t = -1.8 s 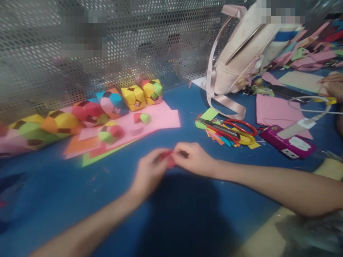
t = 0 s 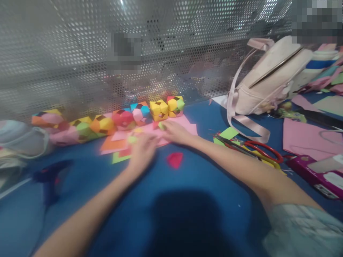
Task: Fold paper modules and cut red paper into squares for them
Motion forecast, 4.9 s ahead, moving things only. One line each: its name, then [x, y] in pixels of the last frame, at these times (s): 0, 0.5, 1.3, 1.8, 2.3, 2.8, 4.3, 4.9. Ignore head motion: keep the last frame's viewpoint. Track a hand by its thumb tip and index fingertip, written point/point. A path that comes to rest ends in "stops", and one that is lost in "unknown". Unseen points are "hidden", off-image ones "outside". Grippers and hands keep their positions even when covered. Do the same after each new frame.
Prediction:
left hand: [155, 140]/[158, 139] [129, 128]/[132, 126] [131, 132]/[133, 135] [162, 151]/[164, 149] [153, 146]/[158, 145] [151, 146]/[154, 145] [156, 146]/[159, 143] [153, 140]/[155, 139]
right hand: [164, 134]/[161, 130] [169, 139]/[171, 133] [170, 142]/[172, 142] [170, 142]/[172, 144] [169, 140]/[169, 143] [166, 139]/[171, 142] [166, 140]/[168, 143] [175, 143]/[175, 143]

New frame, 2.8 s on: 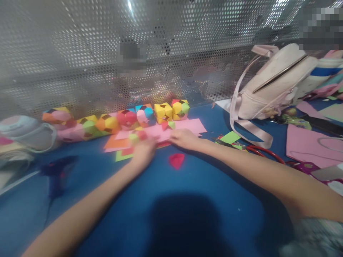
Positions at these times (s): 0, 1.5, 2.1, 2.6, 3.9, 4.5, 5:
large red paper sheet: [162, 144] [162, 144] [162, 144] [167, 138] [167, 141] [129, 151] [142, 147]
left hand: [153, 146]/[156, 145] [158, 145]/[161, 143] [155, 140]/[157, 139] [162, 146]/[159, 139] [158, 148]/[160, 143] [164, 134]/[170, 130] [161, 135]/[169, 127]
right hand: [168, 140]/[173, 142] [168, 141]/[169, 143] [177, 143]/[177, 143] [179, 139]/[179, 141] [175, 142]/[172, 143] [170, 140]/[168, 142] unknown

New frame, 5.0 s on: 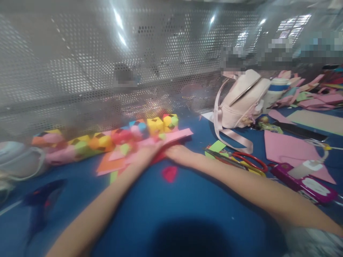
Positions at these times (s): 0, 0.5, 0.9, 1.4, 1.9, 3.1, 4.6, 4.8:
large red paper sheet: [136, 163] [148, 158] [157, 154] [156, 152] [163, 148] [229, 251] [184, 232] [184, 232]
stack of pink paper sheets: [155, 142] [156, 143] [157, 144] [156, 142] [155, 141] [158, 146] [156, 149] [156, 148]
left hand: [155, 150]/[162, 142] [154, 154]/[159, 152] [157, 159]/[151, 156] [149, 159]/[146, 157] [151, 157]/[144, 156] [153, 158]/[153, 160] [158, 164]/[155, 165] [154, 162]/[151, 162]

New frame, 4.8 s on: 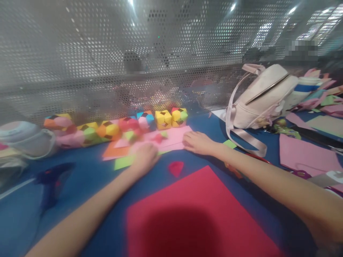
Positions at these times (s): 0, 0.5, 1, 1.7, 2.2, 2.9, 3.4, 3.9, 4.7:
small folded red paper module: [176, 168] [176, 168] [176, 168] [176, 168] [164, 151] [157, 145] stops
large red paper sheet: [194, 223] [194, 223] [194, 223] [194, 223] [194, 223] [194, 245] [195, 196] [192, 194] [187, 191]
partly assembled green, red and yellow origami ball: [131, 136] [131, 136] [137, 140] [138, 137] stops
left hand: [160, 155]/[156, 155] [157, 155]/[151, 152] [155, 152]/[152, 153] [158, 152]/[156, 154] [149, 149]/[151, 150] [147, 147]/[151, 143] [163, 165]/[168, 158] [157, 165]/[163, 156] [154, 166]/[159, 160]
right hand: [184, 146]/[184, 142] [188, 145]/[188, 145] [193, 142]/[191, 144] [183, 151]/[184, 154] [167, 148]/[166, 152] [201, 187]/[190, 175] [197, 156]/[189, 151] [205, 144]/[201, 138] [193, 146]/[187, 149]

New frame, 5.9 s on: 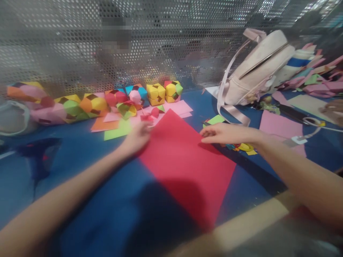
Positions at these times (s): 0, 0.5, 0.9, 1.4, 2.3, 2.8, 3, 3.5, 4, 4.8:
large red paper sheet: [182, 161] [204, 177] [202, 177] [189, 167] [191, 171] stops
left hand: [149, 136]/[153, 128] [157, 142]/[160, 137] [154, 141]/[156, 143] [146, 135]/[150, 137] [147, 132]/[148, 137] [149, 134]/[150, 137] [149, 134]/[150, 137] [149, 134]/[150, 137] [150, 134]/[151, 137] [144, 132]/[147, 133]
right hand: [201, 140]/[202, 141] [196, 132]/[194, 133] [199, 135]/[194, 134] [188, 160]/[179, 161] [186, 168]/[177, 169] [185, 171]/[178, 171] [185, 172]/[178, 171] [184, 171]/[178, 171] [185, 171]/[178, 172] [185, 178]/[178, 176]

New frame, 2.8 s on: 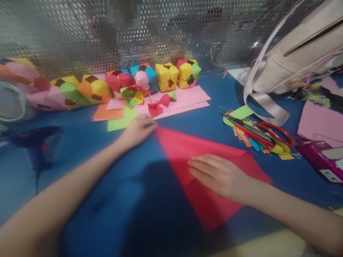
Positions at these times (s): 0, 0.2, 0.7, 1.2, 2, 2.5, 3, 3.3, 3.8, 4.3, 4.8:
left hand: [157, 125]/[157, 129] [157, 125]/[158, 129] [157, 126]/[158, 128] [158, 125]/[159, 128] [152, 123]/[155, 124] [161, 134]/[159, 134] [159, 135]/[154, 125] [159, 135]/[154, 121] [159, 136]/[155, 121] [160, 135]/[157, 130] [160, 135]/[158, 131]
right hand: [202, 175]/[191, 172] [201, 175]/[190, 172] [200, 174]/[191, 172] [201, 174]/[191, 173] [200, 182]/[191, 178] [197, 185]/[190, 179] stops

